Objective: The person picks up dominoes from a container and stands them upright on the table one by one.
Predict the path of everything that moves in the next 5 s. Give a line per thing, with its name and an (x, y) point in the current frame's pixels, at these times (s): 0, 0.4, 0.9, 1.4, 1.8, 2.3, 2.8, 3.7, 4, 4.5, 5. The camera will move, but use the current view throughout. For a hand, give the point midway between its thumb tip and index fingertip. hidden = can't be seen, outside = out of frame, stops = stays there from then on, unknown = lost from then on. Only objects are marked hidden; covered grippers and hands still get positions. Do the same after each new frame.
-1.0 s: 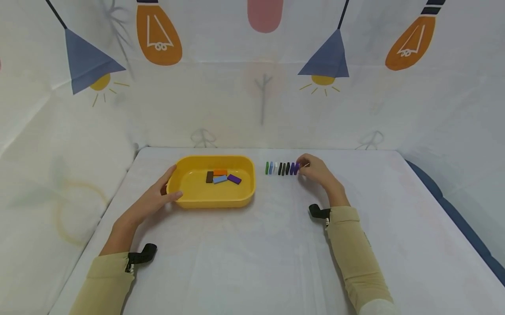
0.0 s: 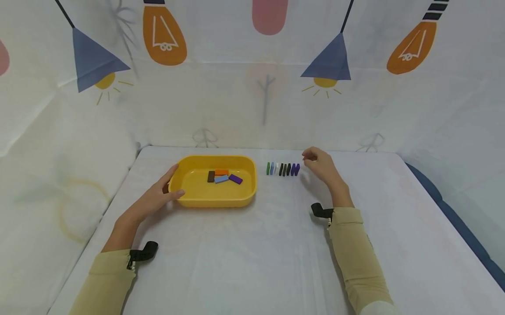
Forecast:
right hand: (307, 158) (298, 155) (280, 152) (257, 156) (241, 164) (231, 176) (227, 181) (234, 183) (234, 185) (231, 185) (229, 180)

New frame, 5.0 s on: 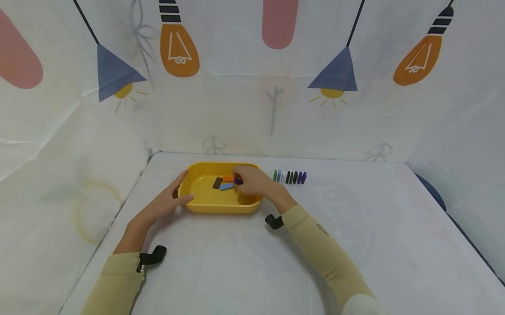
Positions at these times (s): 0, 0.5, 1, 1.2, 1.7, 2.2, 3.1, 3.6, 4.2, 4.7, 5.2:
purple domino: (238, 181) (240, 178) (243, 176) (244, 175) (247, 174) (255, 171) (271, 165) (284, 162) (299, 160) (306, 162) (311, 163)
right hand: (237, 186) (240, 183) (243, 181) (244, 180) (246, 179) (254, 174) (272, 168) (284, 164) (301, 160) (307, 162) (313, 164)

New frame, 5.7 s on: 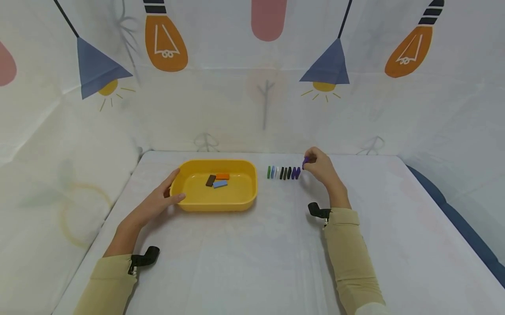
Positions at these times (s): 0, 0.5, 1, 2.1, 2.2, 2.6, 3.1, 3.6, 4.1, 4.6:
purple domino: (305, 162) (305, 166) (304, 169) (303, 171) stops
right hand: (308, 162) (306, 168) (305, 171) (303, 172) (304, 171) (306, 165) (302, 159) (287, 154) (268, 157) (247, 167)

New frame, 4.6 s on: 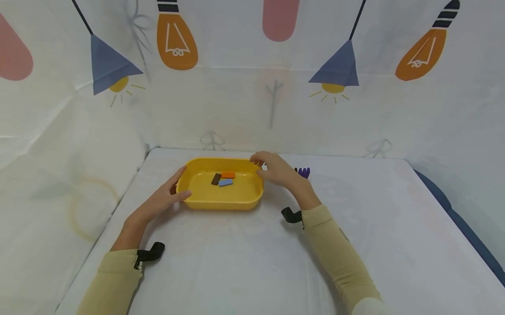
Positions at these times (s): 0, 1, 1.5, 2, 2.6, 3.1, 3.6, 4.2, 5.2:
light blue domino: (226, 182) (226, 182) (223, 184) (223, 187) (228, 189) (232, 192) (233, 189) (233, 183) (251, 171)
right hand: (253, 167) (230, 181) (226, 189) (222, 190) (226, 195) (235, 194) (233, 192) (234, 188) (252, 176)

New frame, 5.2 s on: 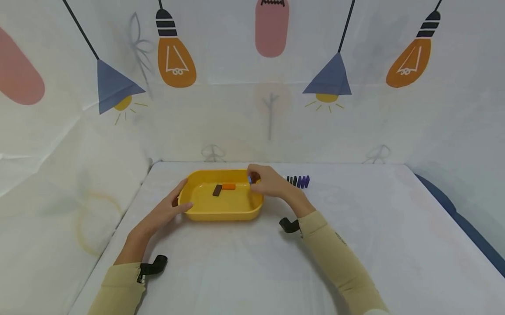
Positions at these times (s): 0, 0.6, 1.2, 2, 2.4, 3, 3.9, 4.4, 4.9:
light blue domino: (250, 179) (266, 173) (279, 169) (295, 167) (305, 167) (311, 168) (313, 173) (312, 177) (311, 179)
right hand: (251, 185) (266, 177) (279, 173) (298, 171) (307, 169) (314, 170) (316, 175) (315, 179) (314, 181)

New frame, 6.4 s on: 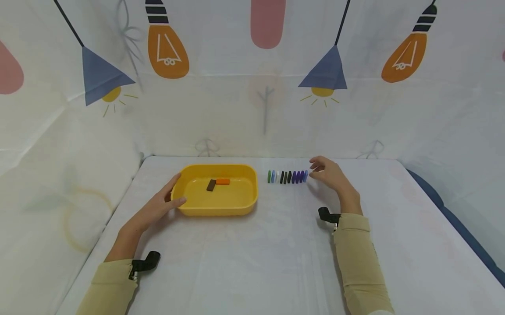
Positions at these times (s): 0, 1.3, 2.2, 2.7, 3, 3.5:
right hand: (313, 169) (273, 164) (233, 174) (226, 178) (224, 180) (218, 183)

